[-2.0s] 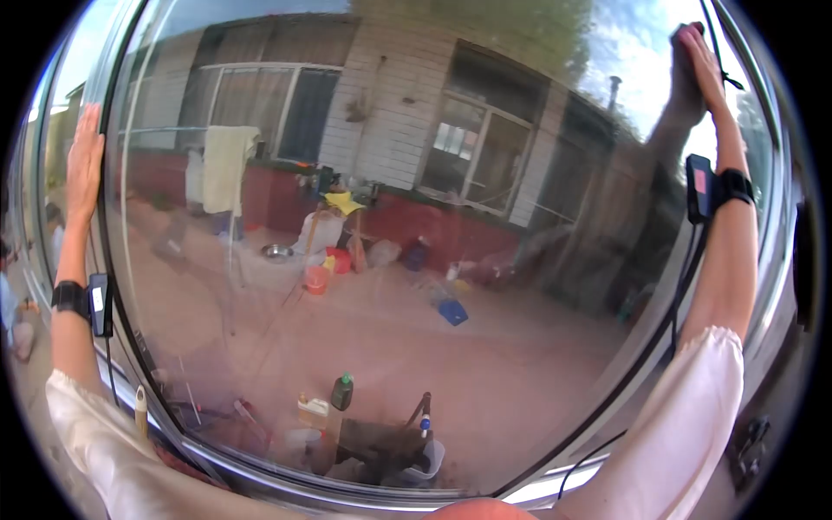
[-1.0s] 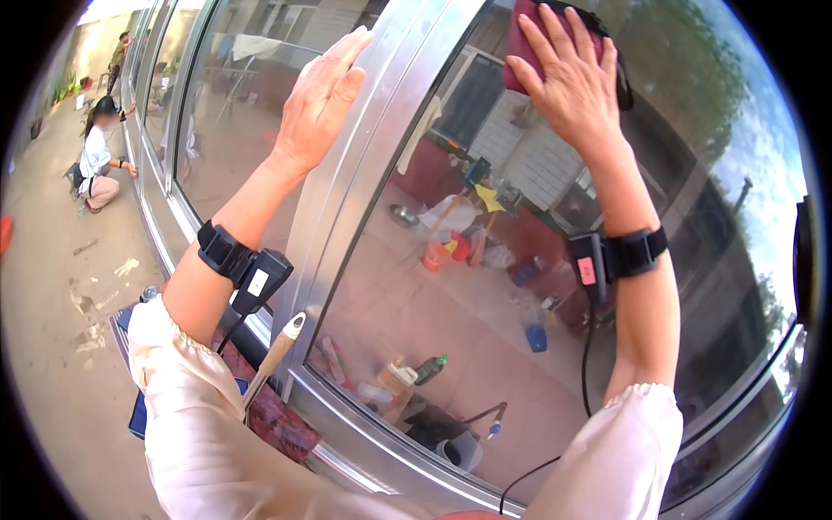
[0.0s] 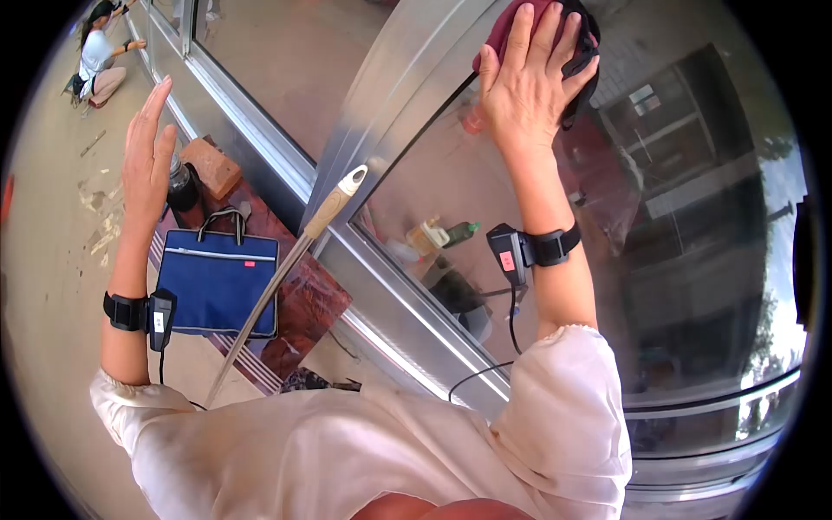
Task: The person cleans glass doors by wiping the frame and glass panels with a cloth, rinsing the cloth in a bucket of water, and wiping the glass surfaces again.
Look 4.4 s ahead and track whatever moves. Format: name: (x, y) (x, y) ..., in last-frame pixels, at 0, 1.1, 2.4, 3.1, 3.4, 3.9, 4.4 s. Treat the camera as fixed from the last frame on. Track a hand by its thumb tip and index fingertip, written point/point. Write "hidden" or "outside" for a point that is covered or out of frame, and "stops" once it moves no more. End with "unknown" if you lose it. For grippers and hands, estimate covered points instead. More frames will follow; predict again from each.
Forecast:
magenta cloth with black trim: (536, 42) (405, 254) (716, 186) (755, 390) hidden (645, 22) (765, 332)
left hand: (172, 121)/(170, 81) (201, 249)/(196, 220) (341, 139)/(351, 92) (516, 86)/(531, 44) (514, 85)/(523, 41) (356, 188)/(366, 140) (321, 234)/(324, 199)
right hand: (496, 50)/(533, 4) (409, 278)/(393, 259) (667, 198)/(713, 167) (753, 382)/(764, 387) unknown

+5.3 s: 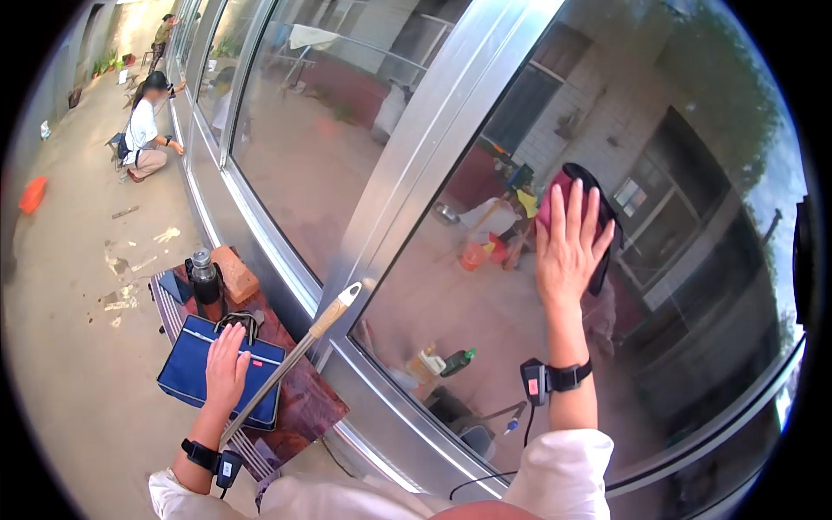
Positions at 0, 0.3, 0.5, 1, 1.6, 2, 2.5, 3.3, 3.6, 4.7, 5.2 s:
magenta cloth with black trim: (576, 211) (565, 28) (518, 55) (423, 155) (418, 185) (621, 285) (716, 418) (767, 327) (711, 198) (681, 446) (509, 326)
left hand: (246, 354)/(241, 331) (176, 373)/(173, 354) (187, 368)/(184, 349) (270, 351)/(266, 326) (277, 377)/(275, 357) (290, 373)/(287, 352) (428, 392)/(434, 365) (426, 394)/(437, 367) (372, 388)/(377, 359) (454, 423)/(470, 399) (324, 388)/(325, 361)
right hand: (540, 224)/(559, 187) (537, 29)/(551, 4) (461, 60)/(469, 30) (407, 186)/(400, 149) (392, 215)/(393, 180) (579, 293)/(612, 263) (704, 411)/(725, 408) (756, 322)/(777, 310) (670, 187)/(700, 161) (672, 441)/(692, 442) (477, 326)/(506, 307)

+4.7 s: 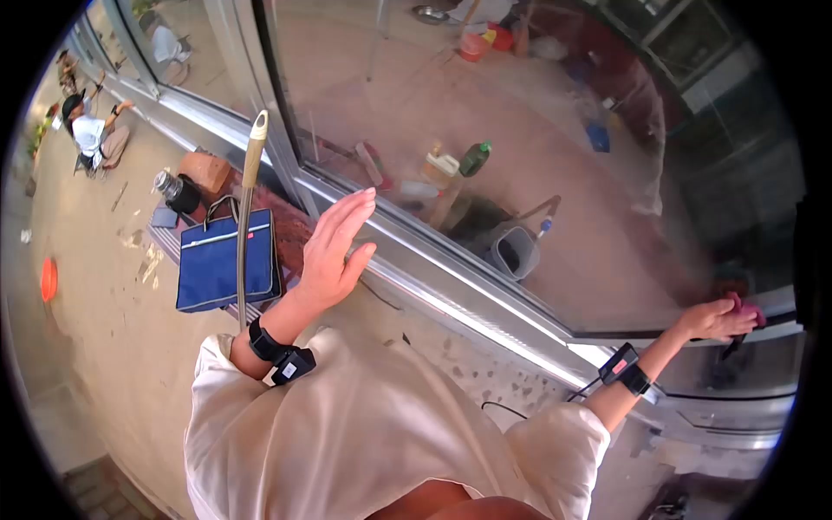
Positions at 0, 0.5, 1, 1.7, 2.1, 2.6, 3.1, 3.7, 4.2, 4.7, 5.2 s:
magenta cloth with black trim: (741, 315) (424, 82) (337, 89) (673, 321) (530, 202) (300, 113) (327, 176) (484, 274) (376, 170) (339, 183) (486, 277)
left hand: (370, 242)/(372, 203) (226, 244)/(213, 216) (198, 266)/(189, 236) (348, 252)/(350, 216) (248, 253)/(238, 222) (174, 291)/(161, 271) (203, 313)/(187, 286) (291, 285)/(281, 255) (207, 278)/(196, 257) (175, 294)/(164, 271) (309, 255)/(304, 222)
right hand: (732, 301)/(754, 315) (384, 97)/(409, 57) (337, 118)/(315, 87) (666, 308)/(688, 326) (497, 184)/(548, 186) (301, 134)/(282, 111) (331, 196)/(316, 181) (490, 291)/(467, 273) (387, 191)/(355, 167) (345, 204)/(323, 189) (479, 297)/(467, 273)

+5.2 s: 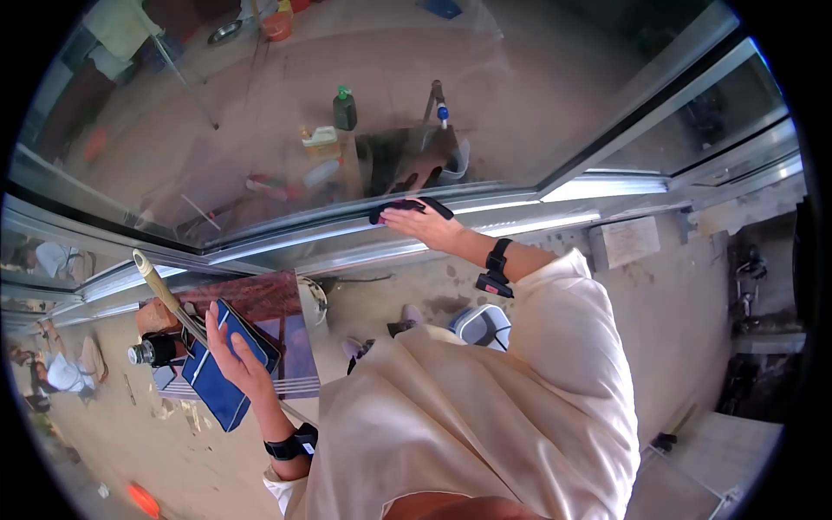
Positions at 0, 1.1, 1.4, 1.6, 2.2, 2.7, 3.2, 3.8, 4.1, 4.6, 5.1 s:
magenta cloth with black trim: (408, 208) (532, 185) (492, 151) (571, 142) (486, 29) (634, 44) (594, 22) hidden hidden hidden (125, 203)
left hand: (231, 334)/(208, 313) (257, 308)/(242, 279) (246, 296)/(233, 263) (224, 319)/(207, 291) (189, 342)/(167, 319) (188, 344)/(168, 324) (185, 318)/(164, 295) (177, 375)/(156, 365) (175, 412)/(159, 403) (173, 395)/(154, 384) (205, 355)/(180, 340)
right hand: (418, 229)/(388, 219) (523, 178)/(535, 191) (457, 144)/(507, 144) (551, 125)/(578, 143) (396, 42)/(483, 7) (580, 18)/(645, 35) (525, 37)/(586, 2) unknown

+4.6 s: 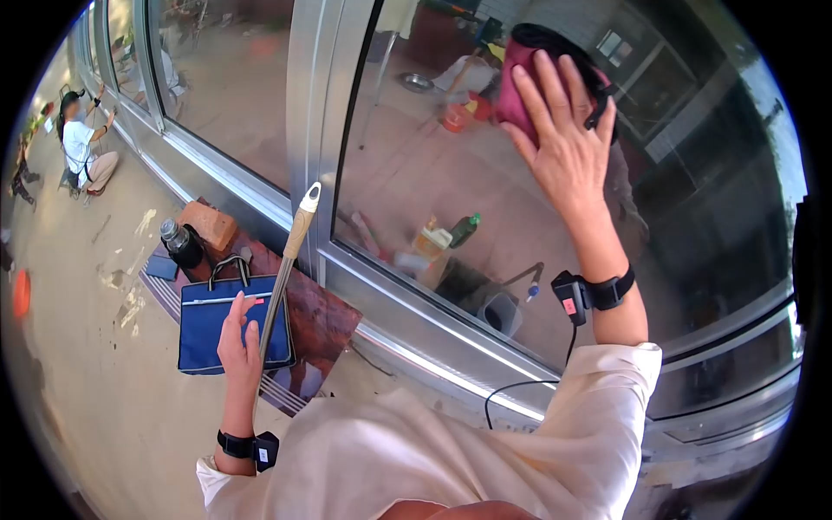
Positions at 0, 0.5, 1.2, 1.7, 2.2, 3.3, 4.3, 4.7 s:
magenta cloth with black trim: (549, 81) (416, 172) (707, 244) (420, 261) (360, 199) (501, 351) (530, 394) (552, 403)
left hand: (248, 321)/(238, 294) (380, 336)/(383, 308) (347, 347)/(343, 321) (293, 372)/(284, 347) (240, 413)/(225, 395) (372, 368)/(370, 342) (535, 385)/(547, 376) (507, 411)/(521, 397)
right hand: (511, 126)/(521, 70) (422, 209)/(401, 175) (693, 235)/(729, 230) (431, 284)/(409, 265) (367, 224)/(347, 201) (500, 369)/(494, 348) (544, 407)/(530, 390) (562, 405)/(563, 400)

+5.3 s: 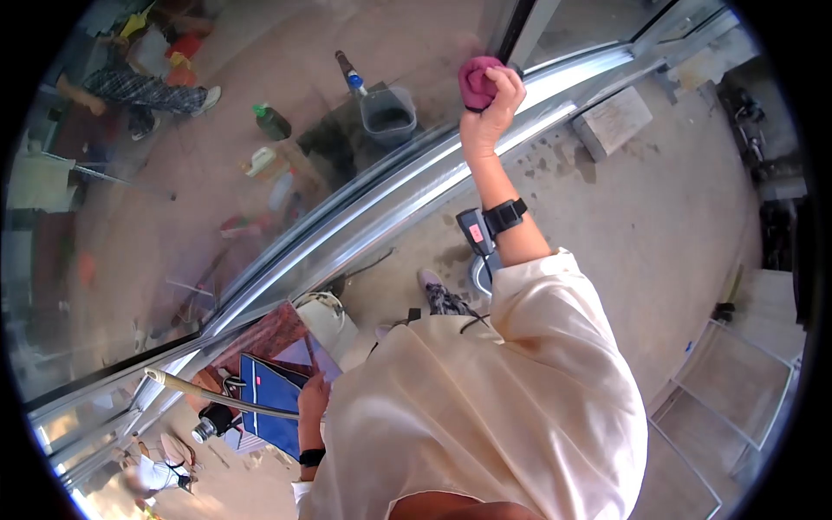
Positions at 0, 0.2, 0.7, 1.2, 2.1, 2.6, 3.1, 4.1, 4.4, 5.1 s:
magenta cloth with black trim: (482, 82) (467, 128) (462, 61) (441, 110) (377, 159) (356, 180) (408, 163) (213, 294) (389, 164) (209, 342)
left hand: (327, 383)/(323, 371) (326, 384)/(325, 374) (311, 368)/(307, 357) (312, 381)/(309, 374) (307, 377)/(303, 370) (312, 374)/(308, 364) (327, 408)/(323, 402) (294, 412)/(290, 404) (309, 421)/(305, 414) (323, 450)/(317, 444)
right hand: (476, 91)/(489, 70) (462, 137)/(475, 119) (448, 65)/(481, 41) (436, 117)/(447, 102) (370, 155)/(372, 150) (353, 177)/(352, 164) (397, 165)/(415, 161) (220, 292)/(203, 294) (372, 163)/(394, 154) (203, 334)/(205, 335)

